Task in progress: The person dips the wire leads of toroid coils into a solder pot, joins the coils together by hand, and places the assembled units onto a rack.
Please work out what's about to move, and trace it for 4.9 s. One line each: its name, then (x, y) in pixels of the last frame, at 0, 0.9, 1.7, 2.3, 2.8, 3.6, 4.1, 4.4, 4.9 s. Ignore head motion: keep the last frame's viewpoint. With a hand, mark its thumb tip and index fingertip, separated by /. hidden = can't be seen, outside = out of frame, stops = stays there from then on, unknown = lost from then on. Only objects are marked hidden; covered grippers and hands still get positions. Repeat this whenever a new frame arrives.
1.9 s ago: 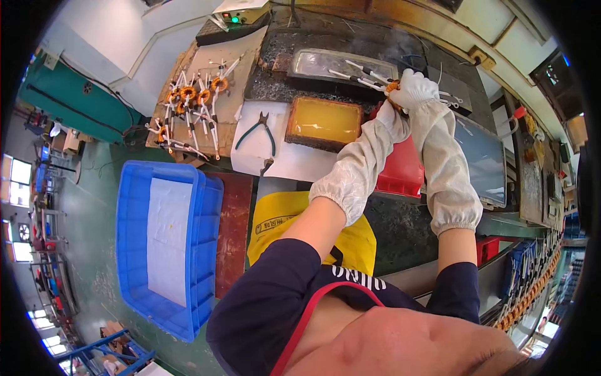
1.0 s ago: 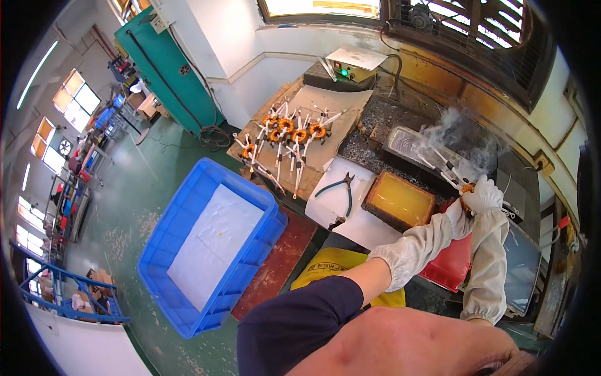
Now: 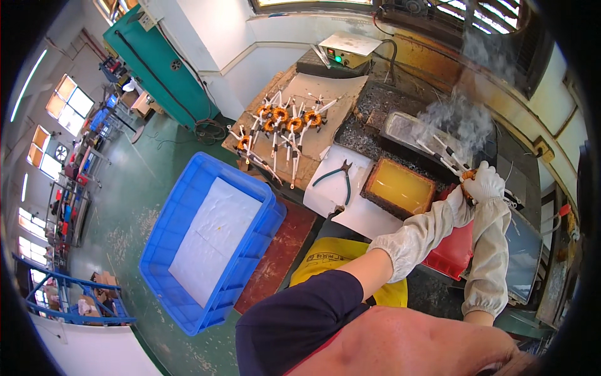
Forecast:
copper toroid coil with white leads: (469, 175) (473, 174) (489, 191) (520, 267) (507, 330) (491, 322) (489, 320) (483, 337) (466, 347)
copper toroid coil with white leads: (465, 180) (461, 178) (472, 190) (500, 248) (494, 298) (476, 296) (466, 297) (465, 293) (461, 296)
left hand: (465, 180)/(479, 180) (463, 180)/(477, 182) (468, 187)/(480, 196) (506, 230)/(506, 236) (503, 315)/(499, 285) (489, 280)/(488, 289) (479, 277)/(477, 286) (476, 271)/(476, 285) (474, 276)/(473, 287)
right hand: (467, 178)/(485, 171) (465, 182)/(482, 173) (471, 194)/(491, 192) (504, 256)/(515, 251) (492, 310)/(496, 300) (472, 305)/(489, 306) (476, 310)/(487, 302) (476, 329)/(484, 324) (458, 344)/(469, 339)

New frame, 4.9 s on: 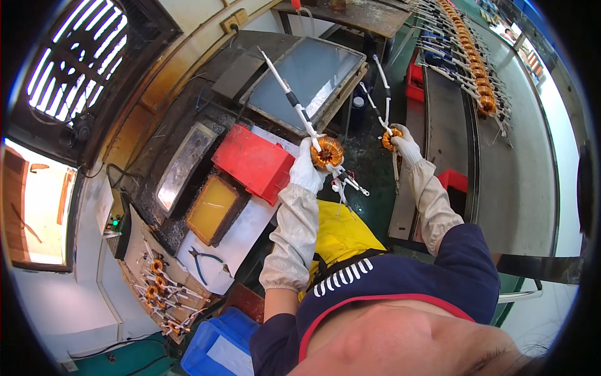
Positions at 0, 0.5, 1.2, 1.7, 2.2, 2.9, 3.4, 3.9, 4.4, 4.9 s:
copper toroid coil with white leads: (392, 139) (382, 132) (366, 93) (470, 102) (488, 114) (489, 114) (487, 102) (488, 121) stops
copper toroid coil with white leads: (327, 153) (329, 155) (323, 158) (322, 162) (327, 163) (343, 164) (342, 163) (345, 152) (384, 118) (362, 101)
left hand: (306, 140)/(320, 138) (307, 141)/(323, 139) (301, 147)/(317, 143) (302, 148)/(323, 145) (310, 147)/(328, 146) (324, 148)/(337, 149) (325, 146)/(336, 149) (332, 143)/(336, 139) (318, 164)/(333, 157) (319, 182)/(334, 174)
right hand: (394, 142)/(392, 127) (387, 135)/(382, 119) (364, 94)/(362, 90) (472, 102)/(473, 92) (492, 120)/(493, 107) (492, 121)/(499, 110) (489, 109)/(495, 97) (348, 155)/(341, 139) (386, 118)/(383, 105) (362, 105)/(358, 95)

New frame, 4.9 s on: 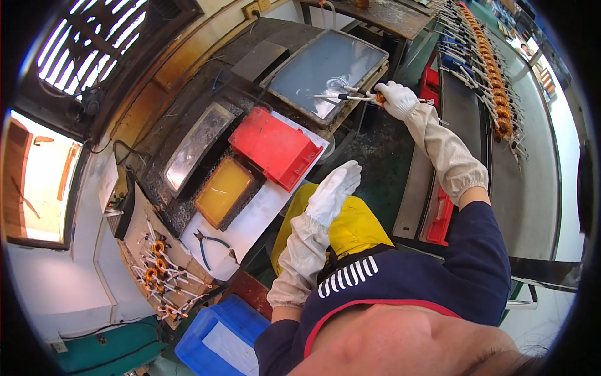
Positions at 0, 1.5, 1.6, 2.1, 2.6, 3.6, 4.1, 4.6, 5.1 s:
copper toroid coil with white leads: (384, 97) (502, 119) hidden hidden hidden hidden hidden hidden hidden
copper toroid coil with white leads: (170, 310) (170, 310) (170, 310) (170, 310) (170, 310) (172, 313) (137, 301) (223, 252) (277, 192)
left hand: (341, 171)/(354, 165) (327, 173)/(342, 169) (333, 172)/(347, 168) (230, 225)/(241, 217) (172, 300)/(175, 299) (177, 308)/(182, 305) (152, 305)/(153, 305) (240, 260)/(241, 246) (165, 245)/(164, 246)
right hand: (384, 101)/(381, 91) (503, 120)/(512, 113) (491, 102)/(496, 94) (340, 131)/(333, 118) (310, 148)/(298, 142) (280, 162)/(266, 157) (286, 162)/(273, 158) (239, 244)/(219, 252) (301, 178)/(263, 181)

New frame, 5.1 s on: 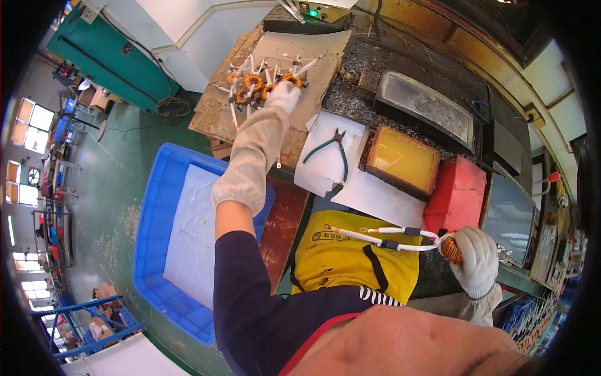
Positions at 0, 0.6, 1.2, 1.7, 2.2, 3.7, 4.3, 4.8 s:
copper toroid coil with white leads: (453, 249) (447, 242) (458, 262) (455, 268) (453, 266) (480, 225) (474, 217) (474, 220)
copper toroid coil with white leads: (291, 82) (296, 83) (282, 84) (252, 82) (316, 27) (468, 193) (471, 196) (474, 200)
left hand: (299, 90)/(293, 88) (304, 93)/(284, 79) (284, 82)/(282, 75) (252, 85)/(250, 79) (325, 24)/(313, 14) (458, 199)/(471, 182) (458, 189)/(461, 175) (404, 249)/(409, 241)
right hand: (457, 258)/(461, 234) (452, 256)/(455, 231) (458, 275)/(465, 249) (455, 281)/(462, 255) (451, 275)/(459, 252) (470, 222)/(488, 202) (465, 219)/(482, 181) (467, 220)/(480, 192)

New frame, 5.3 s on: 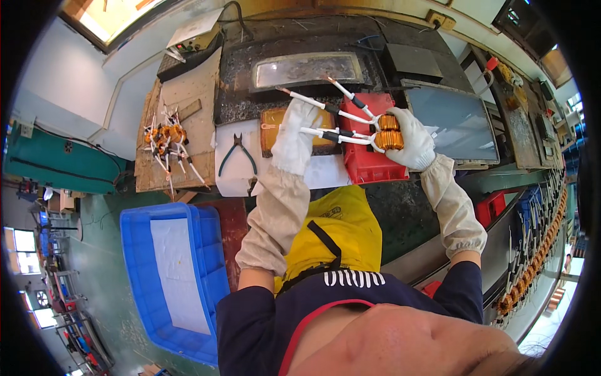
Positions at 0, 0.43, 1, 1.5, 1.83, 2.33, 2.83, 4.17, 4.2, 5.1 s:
copper toroid coil with white leads: (389, 140) (381, 140) (377, 137) (378, 135) (378, 134) (377, 135) (377, 134) (393, 154) (392, 155) (374, 140)
copper toroid coil with white leads: (389, 123) (381, 125) (377, 120) (378, 119) (379, 118) (376, 118) (377, 117) (391, 134) (390, 134) (377, 122)
left hand: (290, 108)/(303, 97) (383, 118)/(369, 78) (327, 142)/(320, 91) (319, 142)/(309, 108) (316, 133)/(322, 128) (304, 105)/(327, 109) (305, 140)/(314, 135) (328, 104)/(348, 108) (328, 105)/(349, 109) (355, 136)/(379, 125)
right hand: (392, 148)/(393, 113) (384, 148)/(384, 113) (383, 145)/(382, 111) (382, 144)/(383, 110) (381, 141)/(384, 108) (381, 143)/(381, 108) (381, 141)/(382, 107) (393, 162)/(393, 122) (393, 163)/(393, 123) (373, 151)/(385, 110)

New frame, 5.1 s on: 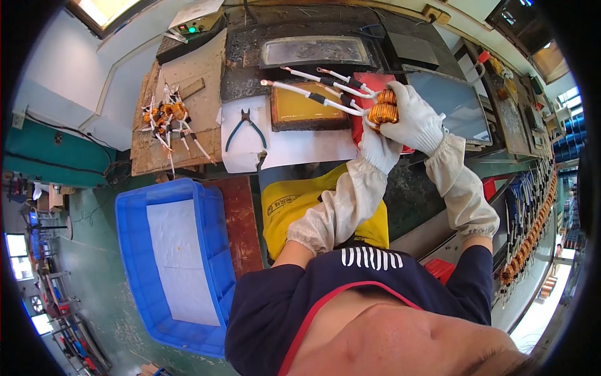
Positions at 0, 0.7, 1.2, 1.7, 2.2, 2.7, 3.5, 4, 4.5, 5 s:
copper toroid coil with white leads: (383, 114) (370, 114) (363, 112) (374, 87) (371, 71) (365, 69) (364, 72) stops
copper toroid coil with white leads: (386, 98) (370, 99) (361, 100) (374, 73) (373, 61) (367, 59) (363, 63) stops
left hand: (364, 110)/(386, 102) (366, 106)/(380, 99) (360, 106)/(372, 99) (367, 79)/(384, 72) (364, 63)/(379, 62) (359, 61)/(374, 59) (360, 67)/(374, 65) stops
right hand: (385, 122)/(395, 86) (374, 114)/(382, 90) (364, 113)/(375, 92) (380, 89)/(383, 65) (370, 66)/(381, 54) (365, 65)/(374, 55) (363, 71)/(371, 63) (362, 74)/(370, 60) stops

